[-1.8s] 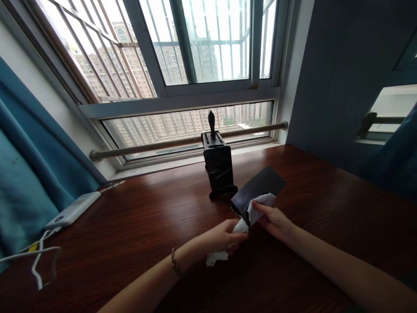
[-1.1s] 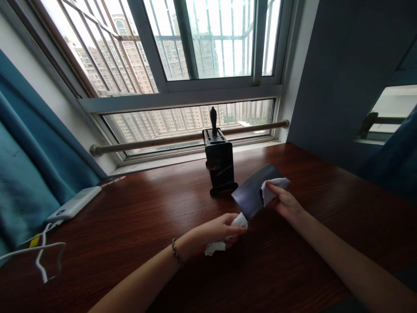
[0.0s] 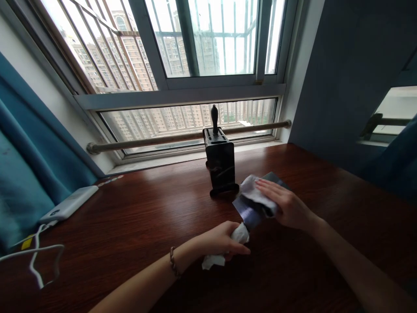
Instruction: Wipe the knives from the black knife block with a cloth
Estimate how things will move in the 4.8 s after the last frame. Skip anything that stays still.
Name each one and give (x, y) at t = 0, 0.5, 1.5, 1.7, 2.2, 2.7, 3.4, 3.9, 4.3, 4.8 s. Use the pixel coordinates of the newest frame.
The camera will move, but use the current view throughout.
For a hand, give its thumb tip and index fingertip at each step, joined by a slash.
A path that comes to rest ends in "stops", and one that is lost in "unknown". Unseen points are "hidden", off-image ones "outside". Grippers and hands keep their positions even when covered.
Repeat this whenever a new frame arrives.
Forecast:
white and black cloth: (257, 195) (255, 193) (248, 203) (250, 202) (249, 202) (280, 184) (252, 204) (252, 203) (253, 204) (256, 202)
left hand: (249, 254)/(244, 243) (244, 250)/(243, 242) (242, 251)/(242, 242) (242, 252)/(243, 245) (241, 253)/(242, 246) (242, 256)/(245, 248) stops
right hand: (275, 209)/(261, 189) (254, 206)/(249, 192) (246, 218)/(237, 206) (248, 216)/(239, 204) (247, 216)/(238, 202) (271, 186)/(271, 178) (250, 220)/(239, 211) (248, 218)/(238, 207) (249, 218)/(241, 209) (254, 213)/(254, 214)

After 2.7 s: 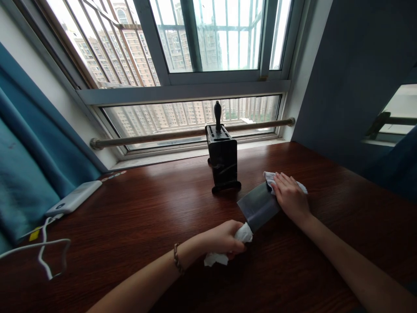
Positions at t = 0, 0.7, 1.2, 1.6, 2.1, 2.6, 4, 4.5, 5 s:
steel cleaver with tissue-wrapped handle: (258, 207) (259, 208) (258, 207) (259, 208) (260, 208) (260, 211) (258, 195) (251, 204) (251, 208)
white and black cloth: (283, 183) (254, 202) (254, 201) (256, 202) (259, 200) (260, 203) (281, 189) (289, 197) (288, 195)
left hand: (244, 252)/(246, 245) (242, 251)/(244, 244) (242, 251)/(243, 245) (242, 251)/(243, 247) (244, 253)/(245, 244) (244, 253)/(243, 247) (216, 205)/(220, 206) (206, 193)/(216, 186) (209, 204)/(220, 189)
right hand: (274, 185)/(273, 176) (252, 218)/(241, 208) (250, 215)/(240, 204) (251, 216)/(243, 207) (256, 211)/(256, 211) (252, 213)/(250, 212) (286, 173)/(273, 178) (282, 183)/(278, 187) (282, 182)/(278, 184)

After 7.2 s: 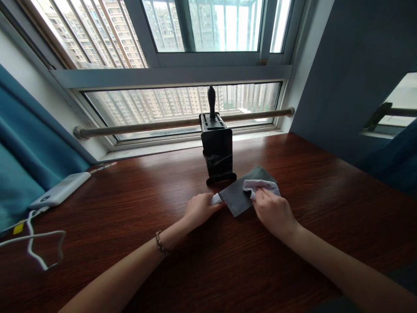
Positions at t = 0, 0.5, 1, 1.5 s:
right hand: (255, 198)/(256, 198) (265, 188)/(269, 194) (267, 190)/(270, 195) (258, 194)/(264, 199)

